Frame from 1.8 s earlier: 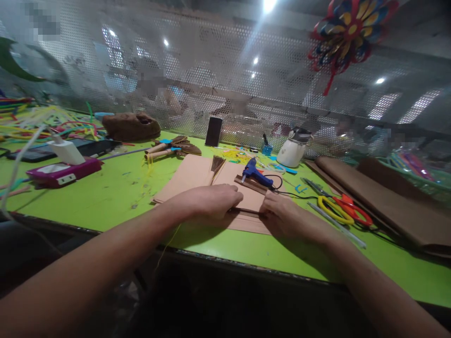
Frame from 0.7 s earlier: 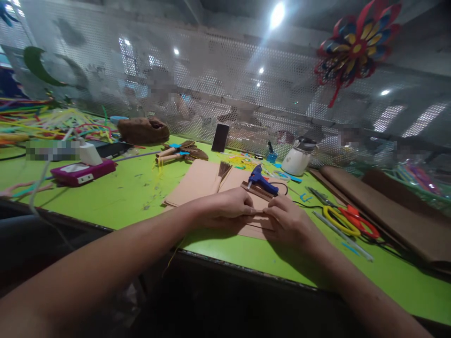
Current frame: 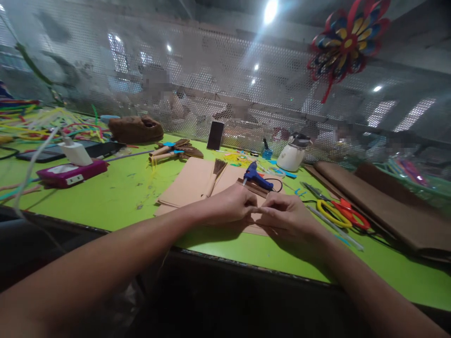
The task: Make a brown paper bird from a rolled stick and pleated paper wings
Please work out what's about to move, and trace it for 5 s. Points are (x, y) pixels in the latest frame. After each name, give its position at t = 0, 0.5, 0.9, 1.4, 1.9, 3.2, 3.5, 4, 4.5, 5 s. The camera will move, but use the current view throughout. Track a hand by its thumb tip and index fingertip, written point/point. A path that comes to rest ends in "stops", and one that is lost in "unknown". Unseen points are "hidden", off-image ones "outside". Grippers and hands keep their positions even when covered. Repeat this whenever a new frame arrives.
pleated brown paper strip: (255, 210) (259, 206) (261, 202) (263, 196) (263, 195) (262, 194) (262, 195) (265, 196) (271, 197) (274, 201)
left hand: (258, 212)/(249, 221) (257, 210)/(250, 216) (251, 201)/(244, 208) (252, 200)/(246, 210) (255, 199)/(250, 208) (252, 197)/(247, 206) (251, 200)/(243, 209) (256, 196)/(247, 206) (260, 199)/(264, 211) (268, 206)/(270, 218)
right hand: (261, 210)/(264, 216) (267, 205)/(272, 211) (274, 201)/(275, 203) (282, 193)/(283, 198) (278, 199)/(274, 193) (280, 197)/(276, 191) (279, 196)/(276, 194) (284, 189)/(277, 191) (278, 202)/(268, 189) (273, 199)/(268, 204)

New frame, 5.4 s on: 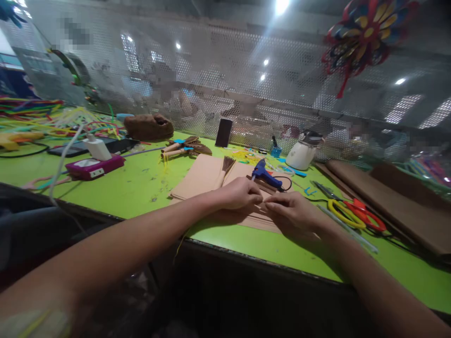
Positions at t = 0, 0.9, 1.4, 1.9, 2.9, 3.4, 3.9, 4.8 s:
pleated brown paper strip: (262, 204) (262, 204) (263, 208) (266, 208) (266, 207) (272, 197) (270, 183) (269, 188)
left hand: (261, 198)/(260, 205) (262, 208)/(258, 209) (259, 208)/(253, 209) (256, 210)/(251, 209) (250, 209)/(246, 208) (262, 203)/(253, 208) (276, 197)/(268, 198) (273, 192)/(271, 200)
right hand: (268, 206)/(265, 212) (264, 208)/(262, 214) (272, 212)/(276, 219) unknown

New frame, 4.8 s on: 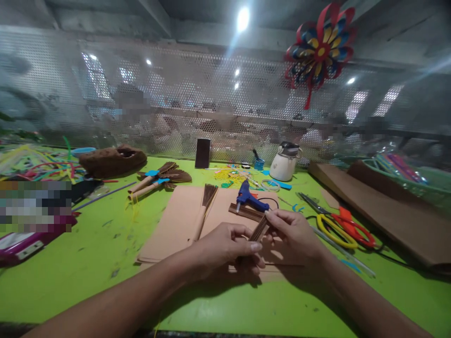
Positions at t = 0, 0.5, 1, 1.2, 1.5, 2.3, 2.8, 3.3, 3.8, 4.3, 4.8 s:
pleated brown paper strip: (258, 234) (253, 248) (252, 248) (255, 253) (255, 266) (254, 245) (255, 249) (258, 254) (260, 256) (258, 257) (253, 253)
left hand: (262, 245)/(262, 249) (257, 234)/(262, 250) (256, 235)/(262, 252) (260, 241)/(263, 260) (260, 247)/(258, 265) (257, 234)/(259, 243) (257, 236)/(258, 248) (257, 238)/(259, 255) (257, 239)/(252, 248) (256, 239)/(250, 249) (252, 243)/(246, 250)
right hand: (265, 215)/(264, 229) (264, 219)/(266, 236) (264, 220)/(266, 237) (262, 221)/(265, 238) (255, 229)/(260, 245) (263, 218)/(262, 234) (255, 231)/(256, 242) (257, 232)/(259, 242) (251, 238)/(253, 246) (251, 237)/(252, 247) (253, 233)/(257, 245)

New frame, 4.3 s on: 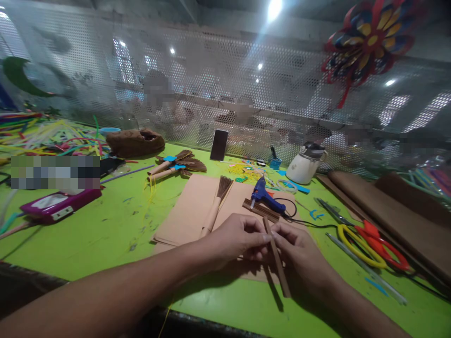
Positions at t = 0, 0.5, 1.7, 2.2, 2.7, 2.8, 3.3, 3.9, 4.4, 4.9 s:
pleated brown paper strip: (276, 255) (269, 251) (267, 250) (266, 250) (269, 250) (270, 252) (276, 256) (275, 257) (271, 254) (267, 248)
left hand: (276, 237)/(268, 246) (269, 241)/(261, 246) (268, 234)/(261, 235) unknown
right hand: (269, 234)/(267, 244) (271, 230)/(273, 243) (271, 229)/(273, 242) (272, 231)/(273, 243) (272, 232)/(270, 238) (271, 235)/(269, 234) (276, 235)/(273, 236) (275, 234)/(273, 237) (274, 235)/(269, 228) (275, 231)/(270, 232)

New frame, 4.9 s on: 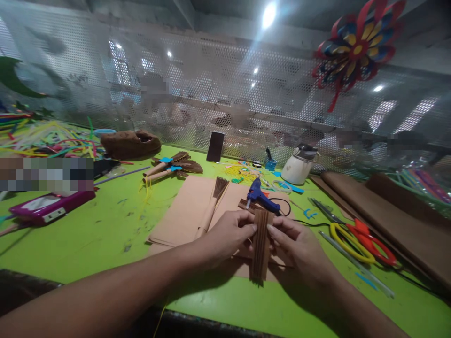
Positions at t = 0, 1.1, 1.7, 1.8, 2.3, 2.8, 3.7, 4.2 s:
pleated brown paper strip: (261, 246) (257, 245) (267, 218) (268, 217) (263, 221) (261, 217) (264, 218) (261, 223)
left hand: (270, 227)/(273, 228) (269, 234)/(276, 239) (259, 232)/(267, 233) (254, 235)/(266, 223) (255, 234)/(268, 217) (258, 220)/(260, 214) (258, 224)/(260, 220) (258, 228)/(264, 225)
right hand: (268, 229)/(264, 231) (274, 222)/(270, 227) (292, 213)/(281, 209) (301, 208)/(282, 207) (284, 217)/(280, 212) (283, 219)/(278, 209) (286, 214)/(279, 206) (278, 214)/(273, 226)

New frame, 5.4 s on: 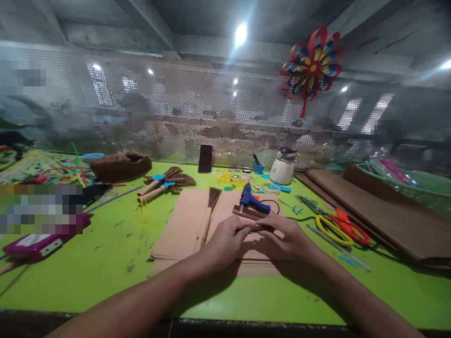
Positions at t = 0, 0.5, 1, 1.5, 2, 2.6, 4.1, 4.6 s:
left hand: (254, 227)/(266, 227) (255, 230)/(261, 243) (254, 249)/(250, 248) (249, 238)/(249, 243) (252, 227)/(257, 226) (262, 230)/(257, 243) (246, 214)/(242, 229) (251, 220)/(249, 225)
right hand: (263, 234)/(252, 226) (260, 238)/(250, 235) (262, 236)/(259, 240) (279, 224)/(284, 233) (271, 216)/(268, 219) (264, 223)/(260, 215) (249, 241)/(254, 211) (256, 241)/(262, 210)

